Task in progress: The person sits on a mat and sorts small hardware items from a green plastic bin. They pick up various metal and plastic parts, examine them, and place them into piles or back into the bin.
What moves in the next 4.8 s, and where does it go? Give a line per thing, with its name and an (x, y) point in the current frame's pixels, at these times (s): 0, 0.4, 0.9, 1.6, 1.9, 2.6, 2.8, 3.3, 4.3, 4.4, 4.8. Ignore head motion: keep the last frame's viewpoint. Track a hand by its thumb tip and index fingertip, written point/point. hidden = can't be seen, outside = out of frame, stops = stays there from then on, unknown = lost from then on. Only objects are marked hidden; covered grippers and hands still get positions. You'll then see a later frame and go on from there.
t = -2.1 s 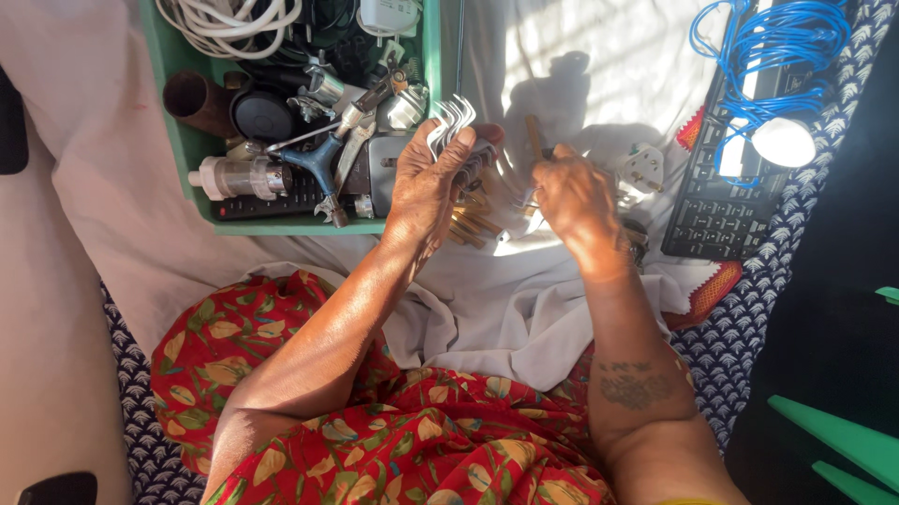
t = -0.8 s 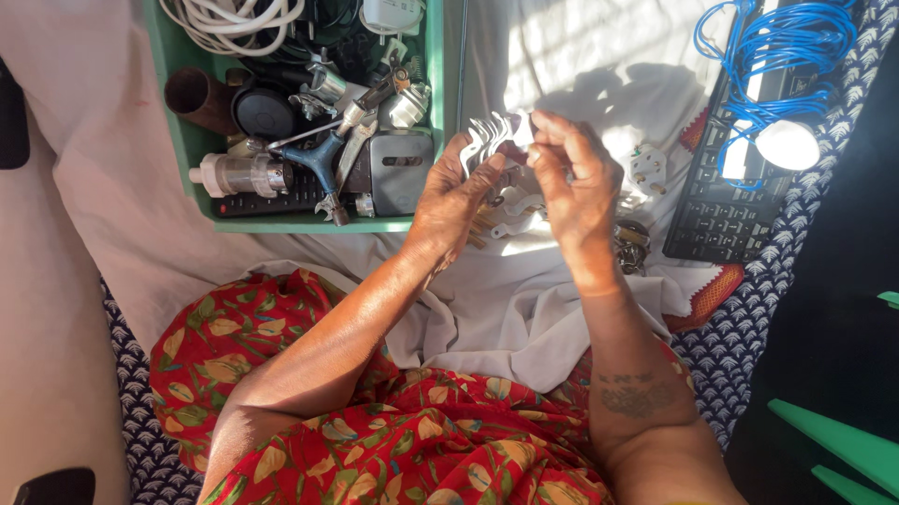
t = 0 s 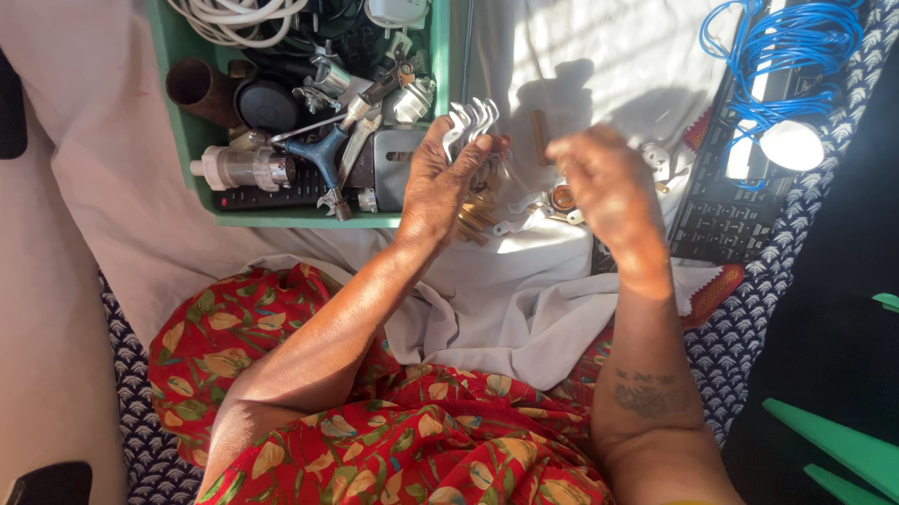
stack of white pipe clamps: (471, 126) (475, 126) (498, 141) (468, 121) (467, 123) (505, 157) (501, 154) (503, 150) (498, 156) (496, 150) (491, 150)
white pipe clamp: (525, 203) (531, 201) (528, 131) hidden hidden hidden hidden hidden hidden hidden hidden
white pipe clamp: (513, 226) (513, 226) (513, 226) (513, 226) (505, 218) (540, 186) (539, 182) (509, 145) hidden hidden hidden
left hand: (485, 139)/(485, 120) (481, 133)/(488, 121) (510, 161)/(507, 142) (480, 136)/(479, 115) (477, 136)/(476, 116) (484, 137)/(505, 130) (475, 131)/(508, 128) (478, 138)/(521, 158) (479, 128)/(505, 129) (489, 137)/(504, 126) (500, 150)/(502, 120)
right hand: (564, 162)/(558, 150) (538, 211)/(546, 196) (524, 153)/(528, 154) (526, 224)/(531, 205) (508, 224)/(520, 213) (545, 163)/(531, 167) (539, 159)/(529, 168) (505, 173)/(509, 173) (575, 215)/(581, 207) (567, 234)/(575, 224) (546, 215)/(552, 213)

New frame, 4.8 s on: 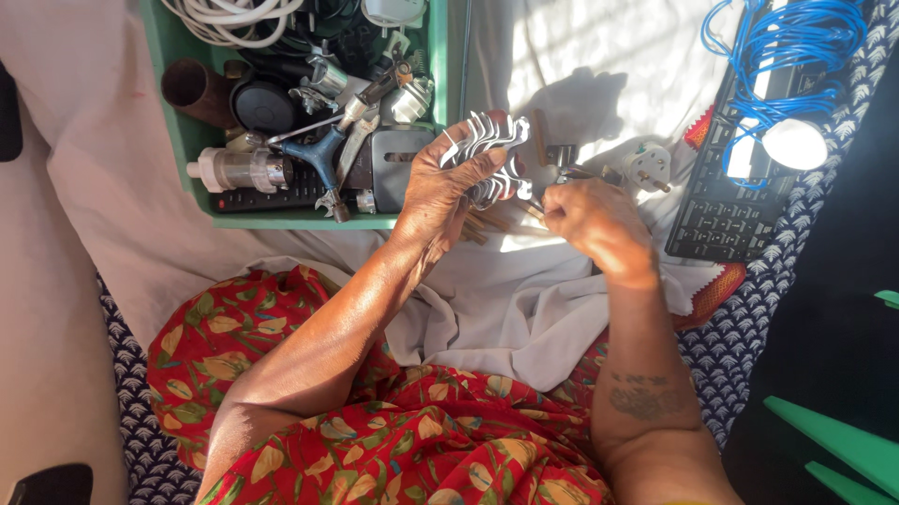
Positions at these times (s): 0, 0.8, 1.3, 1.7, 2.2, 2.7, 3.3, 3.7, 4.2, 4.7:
stack of white pipe clamps: (490, 151) (485, 146) (494, 148) (483, 138) (450, 124) (368, 103) (342, 112) (359, 126) (358, 117) hidden
left hand: (499, 151)/(501, 121) (495, 155)/(495, 114) (512, 170)/(502, 126) (498, 163)/(479, 123) (445, 138)/(452, 124) (344, 111)/(373, 103) (292, 97)/(304, 109) (331, 108)/(318, 109) (269, 77)/(281, 64) (350, 106)/(351, 62)
right hand: (545, 216)/(551, 214) (526, 190)/(528, 165) (527, 155)/(522, 160) (510, 150)/(496, 148) (463, 163)/(466, 146) (367, 160)/(374, 130) (341, 160)/(348, 135) (357, 173)/(358, 154) (359, 146)/(373, 130) (381, 143)/(374, 124)

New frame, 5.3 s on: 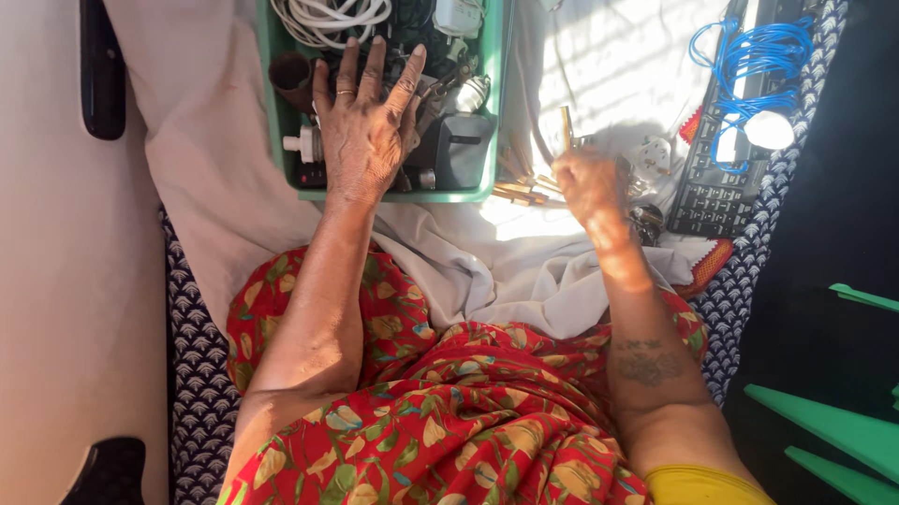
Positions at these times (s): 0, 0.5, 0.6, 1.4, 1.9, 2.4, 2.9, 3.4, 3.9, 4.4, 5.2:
bundle of wooden sticks: (520, 194) (520, 194) (520, 194) (521, 155) (522, 131) (517, 120) (483, 103) (504, 114) (489, 117) stops
wooden stick: (566, 129) (566, 129) (577, 136) (576, 118) (524, 125) hidden hidden hidden hidden hidden hidden
left hand: (414, 98)/(421, 48) (441, 118)/(425, 60) (450, 114)/(426, 49) (559, 176)/(560, 149) (524, 131)/(538, 118) (515, 123)/(532, 114) (495, 109)/(500, 103) (512, 122)/(511, 118) (495, 112)/(497, 95) (509, 124)/(508, 109) (499, 115)/(499, 104)
right hand: (556, 170)/(556, 167) (580, 147)/(582, 143) (578, 137)/(581, 129) (575, 125)/(578, 125) (527, 145)/(526, 131) (527, 141)/(535, 127) (521, 156)/(520, 139) (527, 138)/(526, 124) (525, 158)/(518, 144) (535, 141)/(535, 137) (490, 177)/(480, 148)

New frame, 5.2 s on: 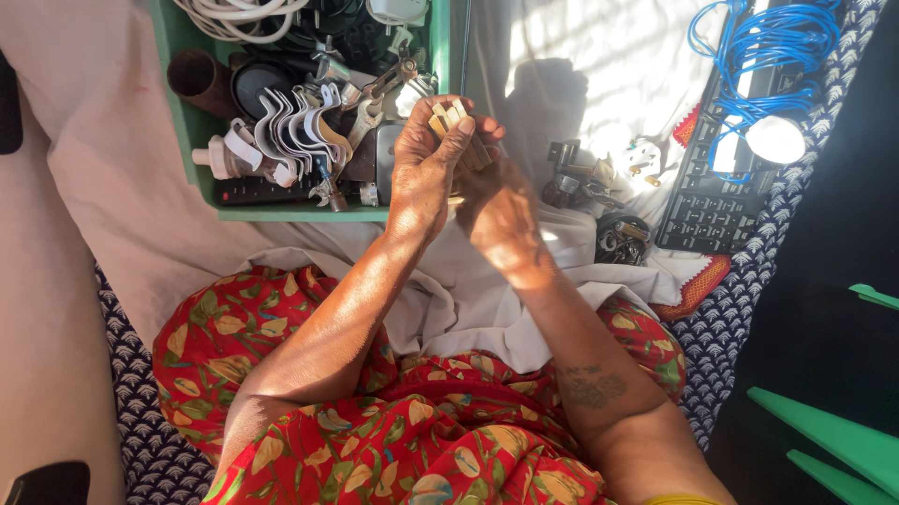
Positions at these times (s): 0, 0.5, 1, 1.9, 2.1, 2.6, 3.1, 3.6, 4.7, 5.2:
bundle of wooden sticks: (457, 129) (443, 122) (409, 110) (476, 144) (482, 154) (475, 143) (470, 141) (469, 144) (467, 133) (460, 131)
wooden stick: hidden (532, 131) (533, 134) (535, 139) (517, 148) hidden hidden hidden hidden hidden
left hand: (465, 122)/(466, 108) (448, 108)/(453, 95) (410, 89)/(414, 75) (482, 137)/(487, 122) (478, 131)/(491, 118) (488, 140)/(484, 109) (478, 141)/(472, 99) (478, 135)/(474, 104) (475, 134)/(472, 100) (474, 128)/(466, 90)
right hand: (461, 187)/(448, 155) (571, 140)/(570, 128) (521, 174)/(522, 150) (535, 144)/(533, 125) (520, 152)/(522, 129) (562, 139)/(563, 126) (535, 149)/(542, 132) (552, 134)/(547, 124) (559, 136)/(551, 126) (524, 189)/(525, 176)

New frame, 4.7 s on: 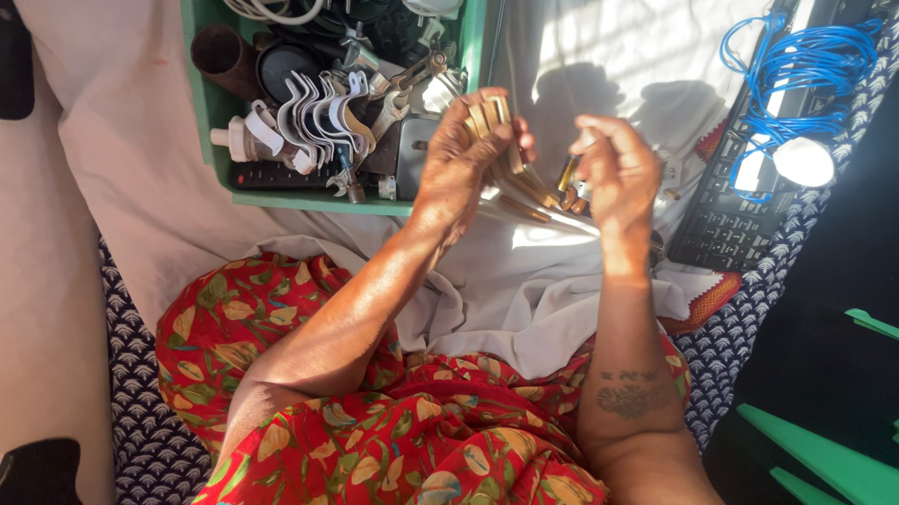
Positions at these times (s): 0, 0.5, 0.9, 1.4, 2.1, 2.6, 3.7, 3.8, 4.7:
bundle of wooden sticks: (494, 128) (487, 125) (509, 147) (501, 138) (507, 139) (500, 137) (493, 140) (492, 141) (487, 127)
left hand: (504, 128)/(503, 94) (503, 123)/(497, 84) (508, 121)/(521, 101) (505, 123)/(503, 88) (522, 139)/(508, 91) (509, 126)/(501, 86) (512, 135)/(501, 93) (509, 135)/(499, 92) (509, 139)/(488, 93)
right hand: (585, 137)/(577, 127) (541, 189)/(543, 176) (539, 157)/(553, 132) (557, 181)/(559, 176) (562, 158)/(563, 140) (536, 190)/(547, 190) (530, 160)/(530, 143) (543, 163)/(532, 144) (507, 167)/(523, 118)

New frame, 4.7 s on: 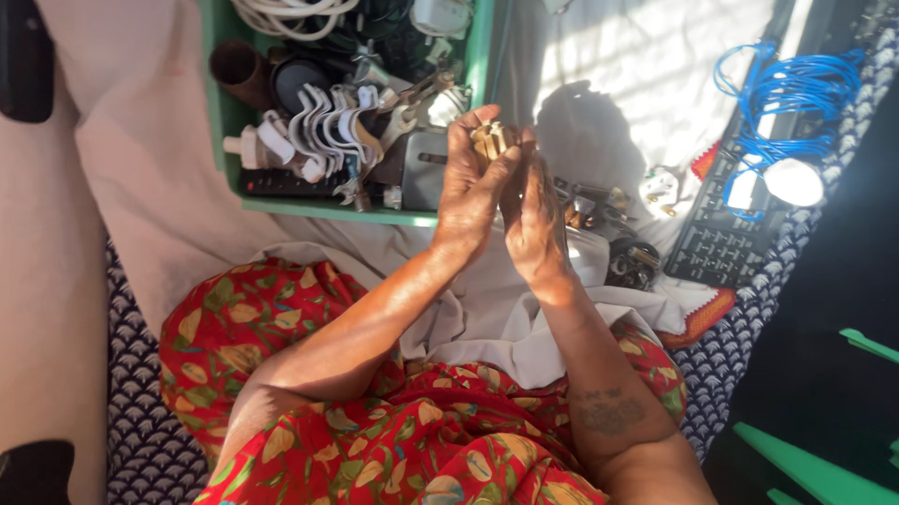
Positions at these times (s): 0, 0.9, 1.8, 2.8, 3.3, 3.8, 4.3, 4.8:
bundle of wooden sticks: (490, 143) (513, 151) (432, 188) hidden hidden (417, 191) stops
yellow and black battery: hidden (583, 183) (583, 183) (583, 183) (583, 183) (582, 171) (582, 158) (550, 147)
left hand: (512, 155)/(493, 112) (489, 156)/(479, 110) (397, 162)/(397, 139) (458, 128)/(459, 83) (476, 122)/(467, 80) (507, 213)/(525, 174) (505, 200)/(517, 180) (528, 172)/(531, 134)
right hand: (510, 182)/(526, 136) (490, 178)/(504, 145) (428, 194)/(419, 158) (417, 205)/(411, 195) (423, 200)/(432, 207) (595, 186)/(585, 182) (587, 148)/(579, 137) (564, 149)/(556, 137)

